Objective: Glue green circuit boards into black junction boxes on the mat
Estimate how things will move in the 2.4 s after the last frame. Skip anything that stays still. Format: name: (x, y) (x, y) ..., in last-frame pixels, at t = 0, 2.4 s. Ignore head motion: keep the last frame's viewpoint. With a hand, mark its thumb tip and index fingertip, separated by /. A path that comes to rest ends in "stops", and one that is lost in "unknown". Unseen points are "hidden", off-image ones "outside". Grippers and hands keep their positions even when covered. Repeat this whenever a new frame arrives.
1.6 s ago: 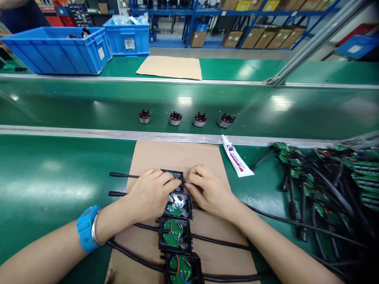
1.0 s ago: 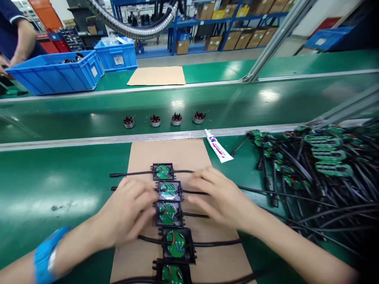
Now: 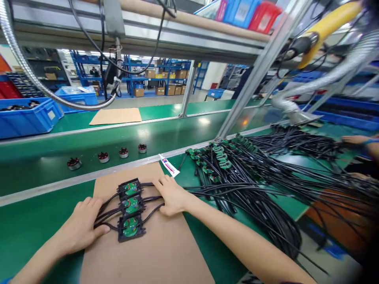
bunch of assembled junction boxes with cables: (131, 207) outside

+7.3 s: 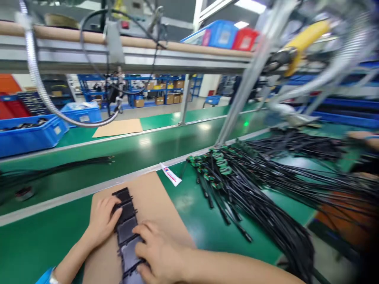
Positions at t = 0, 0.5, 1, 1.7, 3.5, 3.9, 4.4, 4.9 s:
round green circuit board with cables: hidden hidden (262, 130) (194, 139) (78, 173) (52, 192) (70, 199) (78, 192)
round green circuit board with cables: hidden hidden hidden hidden hidden hidden (51, 219) (65, 205)
round green circuit board with cables: hidden hidden hidden hidden hidden hidden outside (5, 252)
left hand: (121, 208)/(122, 205) (122, 206)/(123, 200) (129, 197)/(128, 191) (187, 181)/(194, 151) (54, 183)/(77, 178) (30, 187)/(48, 205) (75, 200)/(103, 199) outside/(84, 248)
right hand: (139, 278)/(139, 260) (244, 143)/(246, 139) (290, 144)/(291, 148) outside (142, 244)/(130, 222) (146, 222)/(144, 222) (95, 161)/(112, 173) (126, 159)/(136, 164)

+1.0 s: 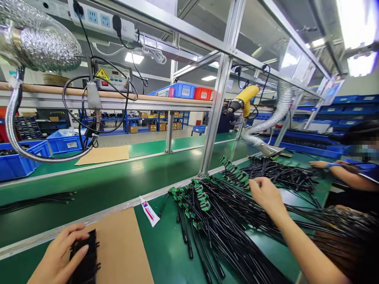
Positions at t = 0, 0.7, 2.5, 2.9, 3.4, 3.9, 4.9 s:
round green circuit board with cables: (226, 162) (123, 186) (9, 218) outside outside outside (82, 241)
left hand: (86, 243)/(88, 234) (91, 231)/(129, 193) outside/(11, 222) outside outside/(39, 251) outside (38, 271)/outside

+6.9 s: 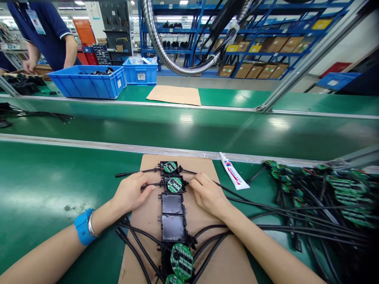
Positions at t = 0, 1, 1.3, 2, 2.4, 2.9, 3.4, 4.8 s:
white glue tube: (234, 173) (234, 173) (234, 173) (234, 173) (234, 173) (234, 173) (234, 173) (174, 176)
round green circuit board with cables: (182, 260) (186, 261) (173, 207) stops
round green circuit board with cables: (174, 280) (174, 280) (174, 280) outside (179, 237) (176, 229) stops
round green circuit board with cables: hidden hidden hidden hidden hidden outside (174, 271) (174, 262)
left hand: (152, 185)/(148, 187) (158, 240)/(157, 243) (154, 201)/(152, 205) (153, 276)/(155, 278) (151, 227)/(149, 232) (150, 272)/(151, 266) (142, 258)/(138, 266) (177, 187)/(179, 196)
right hand: (195, 184)/(192, 191) (186, 268)/(192, 264) (193, 203)/(191, 206) outside (198, 231)/(198, 234) (203, 260)/(200, 255) (223, 251)/(228, 266) (184, 193)/(183, 206)

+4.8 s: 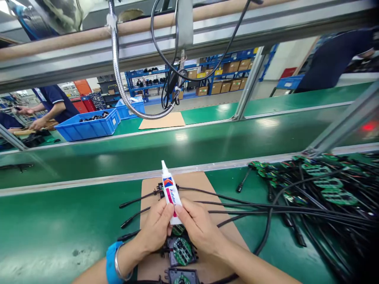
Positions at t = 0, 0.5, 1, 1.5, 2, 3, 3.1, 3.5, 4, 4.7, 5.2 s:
white glue tube: (172, 196) (176, 203) (174, 157) (167, 166) (169, 169) (176, 167) (176, 168) (179, 181) (180, 185) (183, 182) (189, 195)
left hand: (171, 203)/(177, 212) (176, 205)/(178, 218) (155, 187)/(163, 194) (169, 213)/(172, 198) (168, 210)/(171, 198) (167, 212)/(170, 199) (167, 211)/(170, 198) (171, 239)/(177, 220) (171, 236)/(176, 222) (168, 239)/(177, 222) (172, 256)/(184, 249)
right hand: (176, 206)/(179, 220) (179, 204)/(180, 217) (158, 153)/(153, 151) (152, 152)/(156, 162) (153, 156)/(158, 167) (158, 155)/(163, 167) (159, 156)/(163, 167) (165, 161)/(166, 174) (162, 168)/(167, 181) (164, 166)/(169, 179) (168, 173)/(173, 189)

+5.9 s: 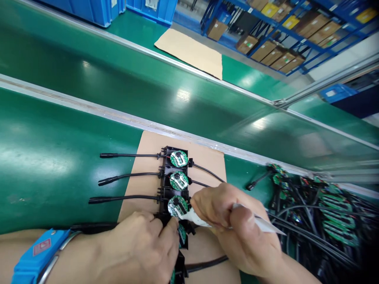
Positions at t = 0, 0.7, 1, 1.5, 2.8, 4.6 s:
white glue tube: (228, 219) (243, 222) outside outside outside outside
left hand: (169, 252)/(177, 234) (165, 264)/(177, 242) unknown
right hand: (249, 206)/(228, 226) (279, 220)/(247, 232) unknown

